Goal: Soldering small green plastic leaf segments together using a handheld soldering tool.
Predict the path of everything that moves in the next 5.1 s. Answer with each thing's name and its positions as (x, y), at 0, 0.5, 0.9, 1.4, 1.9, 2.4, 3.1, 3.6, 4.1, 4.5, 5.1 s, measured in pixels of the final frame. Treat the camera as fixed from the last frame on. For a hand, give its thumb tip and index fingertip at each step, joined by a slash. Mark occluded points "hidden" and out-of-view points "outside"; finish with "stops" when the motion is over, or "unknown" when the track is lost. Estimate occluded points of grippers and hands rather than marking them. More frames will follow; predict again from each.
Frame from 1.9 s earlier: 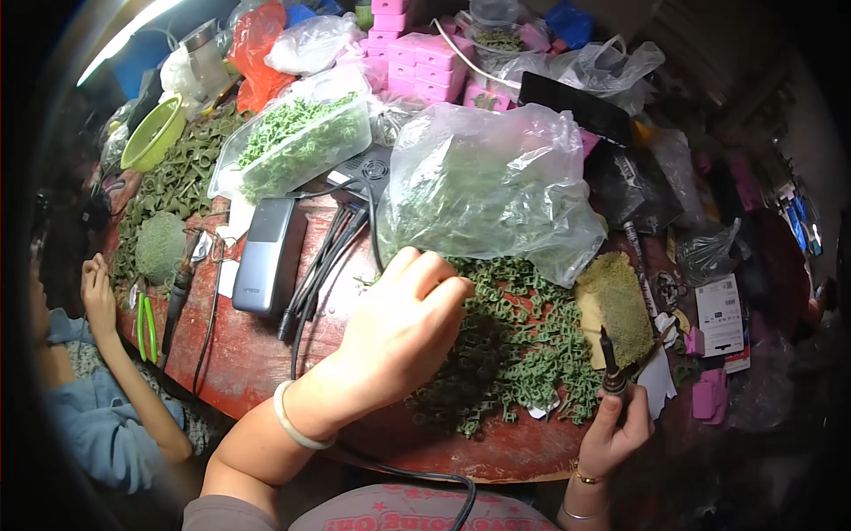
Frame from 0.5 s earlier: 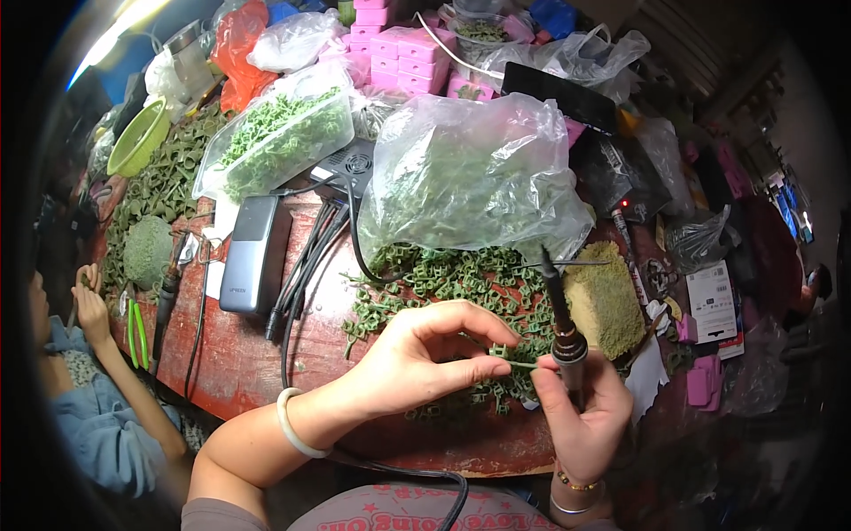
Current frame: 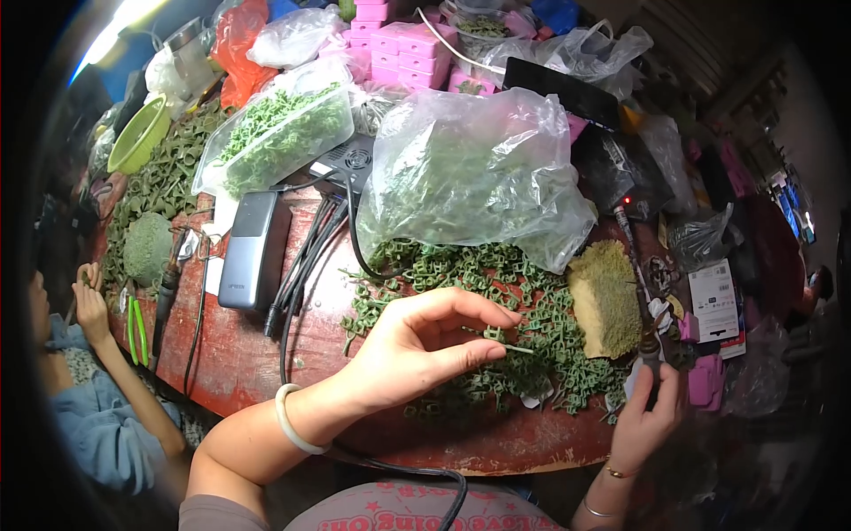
black soldering iron: (649, 345) (553, 374) (547, 376) (560, 379) (645, 349) (580, 377) (572, 373) (642, 347) (579, 380) (558, 374) (569, 376)
small green plastic leaf sprig: (495, 340) (487, 331) (487, 330) (487, 330) (492, 330) (483, 328) (494, 331) (489, 331) (483, 327) stops
left hand: (491, 354)/(505, 324) (485, 346)/(485, 314) unknown
right hand: (642, 365)/(655, 367) (547, 390)/(569, 384) (537, 392)/(565, 385) (548, 395)/(572, 389) (639, 367)/(647, 372) (567, 394)/(591, 383) (560, 388)/(584, 382) (639, 367)/(652, 371) (572, 397)/(592, 387) (551, 393)/(578, 387) (559, 391)/(584, 385)

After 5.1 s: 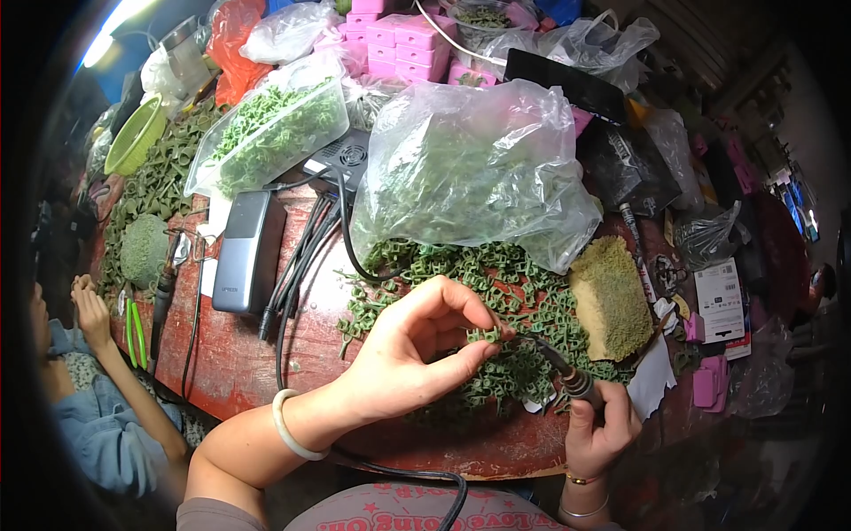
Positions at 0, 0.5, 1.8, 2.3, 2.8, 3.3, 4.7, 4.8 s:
black soldering iron: (574, 381) (640, 352) (553, 385) (580, 322) (555, 331) (628, 335) (564, 381) (562, 381)
small green plastic leaf sprig: hidden hidden hidden hidden (517, 382) (499, 355) (486, 331) (485, 332)
left hand: (483, 350)/(481, 323) (492, 352)/(496, 325) (482, 361)/(497, 336) (482, 333)/(465, 337) (502, 396)/(494, 377) (496, 377)/(504, 351) (495, 346)/(495, 317) (496, 348)/(497, 317)
right hand: (564, 397)/(590, 390) (635, 372)/(648, 382) (545, 401)/(578, 393) (548, 368)/(576, 356) (529, 376)/(555, 368) (594, 371)/(612, 360) (550, 398)/(580, 386) (548, 398)/(579, 387)

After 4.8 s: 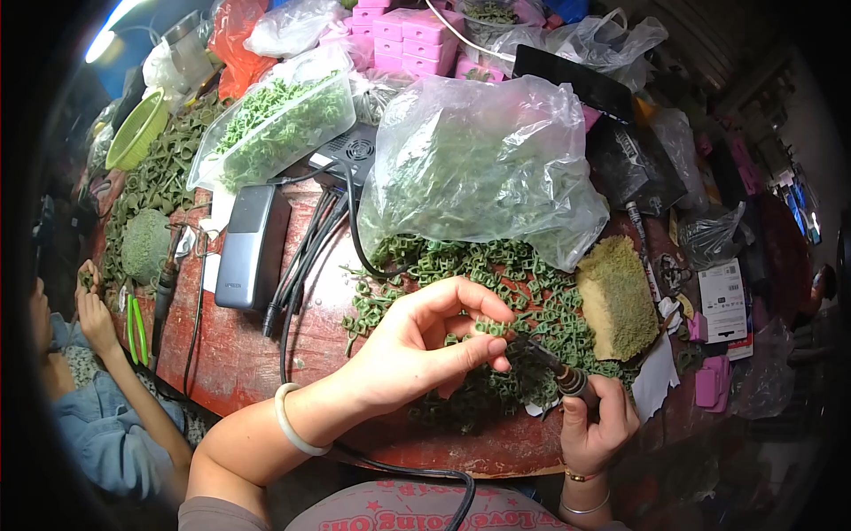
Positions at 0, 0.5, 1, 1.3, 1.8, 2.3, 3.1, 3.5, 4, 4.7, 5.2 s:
black soldering iron: (568, 378) (566, 376) (648, 349) (606, 387) (584, 385) (567, 377) (647, 357) (643, 365) (590, 385) (564, 385) (567, 387)
small green plastic leaf sprig: (493, 329) (493, 330) (495, 330) (491, 325) (494, 329) (494, 327) (495, 333) (504, 344) (505, 346) (502, 344) (498, 344)
left hand: (504, 345)/(505, 314) (503, 345)/(504, 314) (501, 348)/(506, 316) (494, 336)/(498, 311) (488, 338)/(499, 307) (494, 340)/(502, 312) (492, 349)/(498, 317) (500, 360)/(504, 335) (499, 362)/(507, 338) (492, 358)/(506, 333) (492, 359)/(506, 333)
right hand: (554, 396)/(585, 385) (552, 394)/(583, 384) (652, 367)/(663, 373) (591, 398)/(614, 385) (571, 397)/(596, 382) (554, 392)/(586, 380) (626, 373)/(645, 373) (627, 379)/(643, 385) (575, 399)/(600, 387) (552, 401)/(581, 389) (554, 401)/(585, 388)

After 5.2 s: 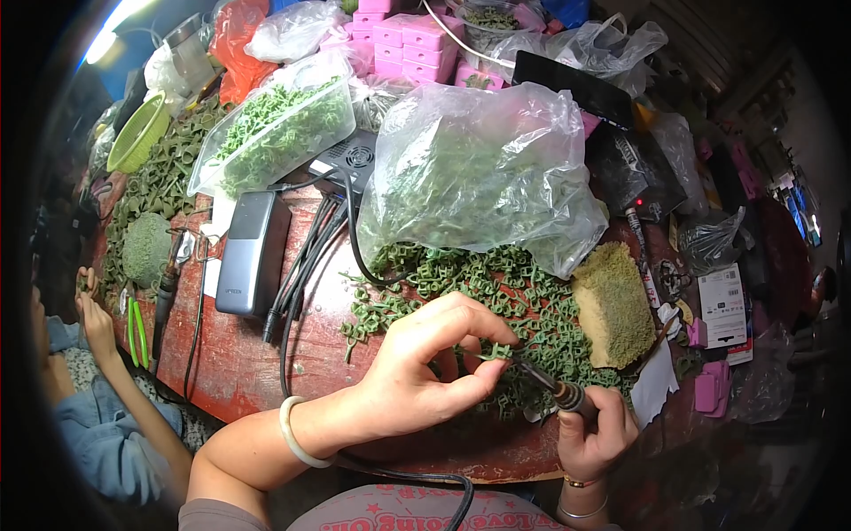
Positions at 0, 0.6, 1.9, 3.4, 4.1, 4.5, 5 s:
black soldering iron: (566, 394) (639, 371) (562, 385) (533, 338) (553, 327) (561, 362) (597, 349)
small green plastic leaf sprig: hidden hidden hidden hidden hidden (518, 376) (500, 353)
left hand: (491, 367)/(505, 341) (491, 367)/(508, 340) (482, 356)/(494, 326) (497, 437)/(499, 428) (496, 431)/(509, 416) (507, 404)/(516, 364) (498, 369)/(511, 342)
right hand: (553, 408)/(584, 395) (626, 383)/(641, 387) (549, 400)/(581, 394) (534, 375)/(554, 362) (546, 368)/(566, 354) (515, 390)/(546, 378) (566, 377)/(587, 368)

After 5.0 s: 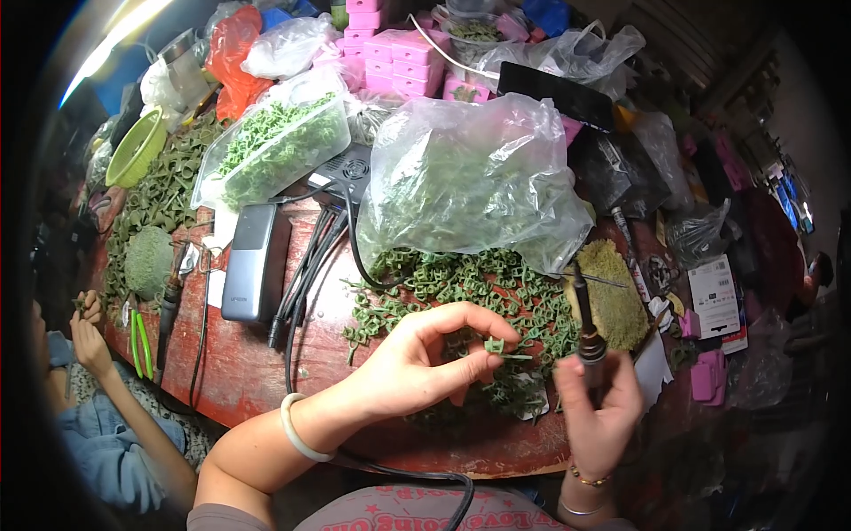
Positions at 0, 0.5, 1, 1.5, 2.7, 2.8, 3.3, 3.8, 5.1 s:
black soldering iron: (590, 342) (643, 363) (574, 382) (561, 377) (583, 384) (587, 383) (571, 383) (561, 382) (586, 390)
left hand: (497, 363)/(508, 338) (496, 352)/(503, 329) (498, 354)/(501, 327) (497, 354)/(497, 329) (487, 354)/(494, 325) (486, 355)/(494, 325) (495, 356)/(505, 329) (497, 354)/(503, 328) (484, 356)/(496, 329)
right hand: (562, 371)/(582, 361) (632, 378)/(639, 385) (556, 397)/(585, 392) (547, 396)/(580, 391) (568, 401)/(595, 393) (568, 397)/(595, 391) (555, 398)/(586, 392) (544, 399)/(580, 392) (566, 400)/(597, 397)

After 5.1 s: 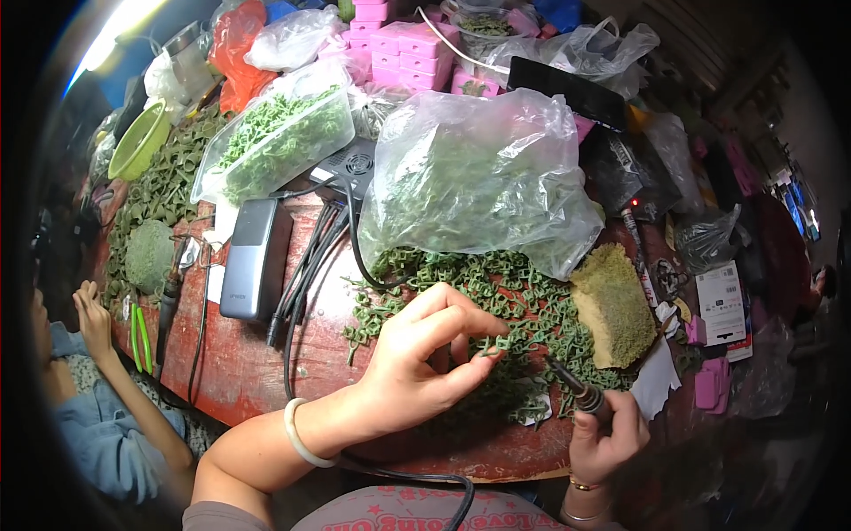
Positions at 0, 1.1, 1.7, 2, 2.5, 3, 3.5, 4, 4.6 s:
black soldering iron: (588, 396) (574, 389) (599, 376) (576, 333) (558, 302) (653, 351) (568, 329) (611, 344) (603, 378)
small green plastic leaf sprig: (505, 344) (502, 347) (502, 347) (471, 348) (470, 366) hidden hidden hidden hidden
left hand: (484, 360)/(497, 332) (485, 360)/(501, 332) (481, 359)/(500, 334) (502, 373)/(506, 346) (506, 403)/(511, 381) (491, 344)/(489, 337) (495, 369)/(497, 352) (503, 381)/(515, 352) (499, 363)/(502, 335)
right hand: (567, 406)/(599, 403) (558, 402)/(592, 397) (586, 387)/(612, 392) (545, 369)/(567, 360) (531, 346)/(554, 340) (615, 382)/(634, 382) (557, 362)/(580, 348) (594, 378)/(608, 372) (590, 394)/(611, 388)

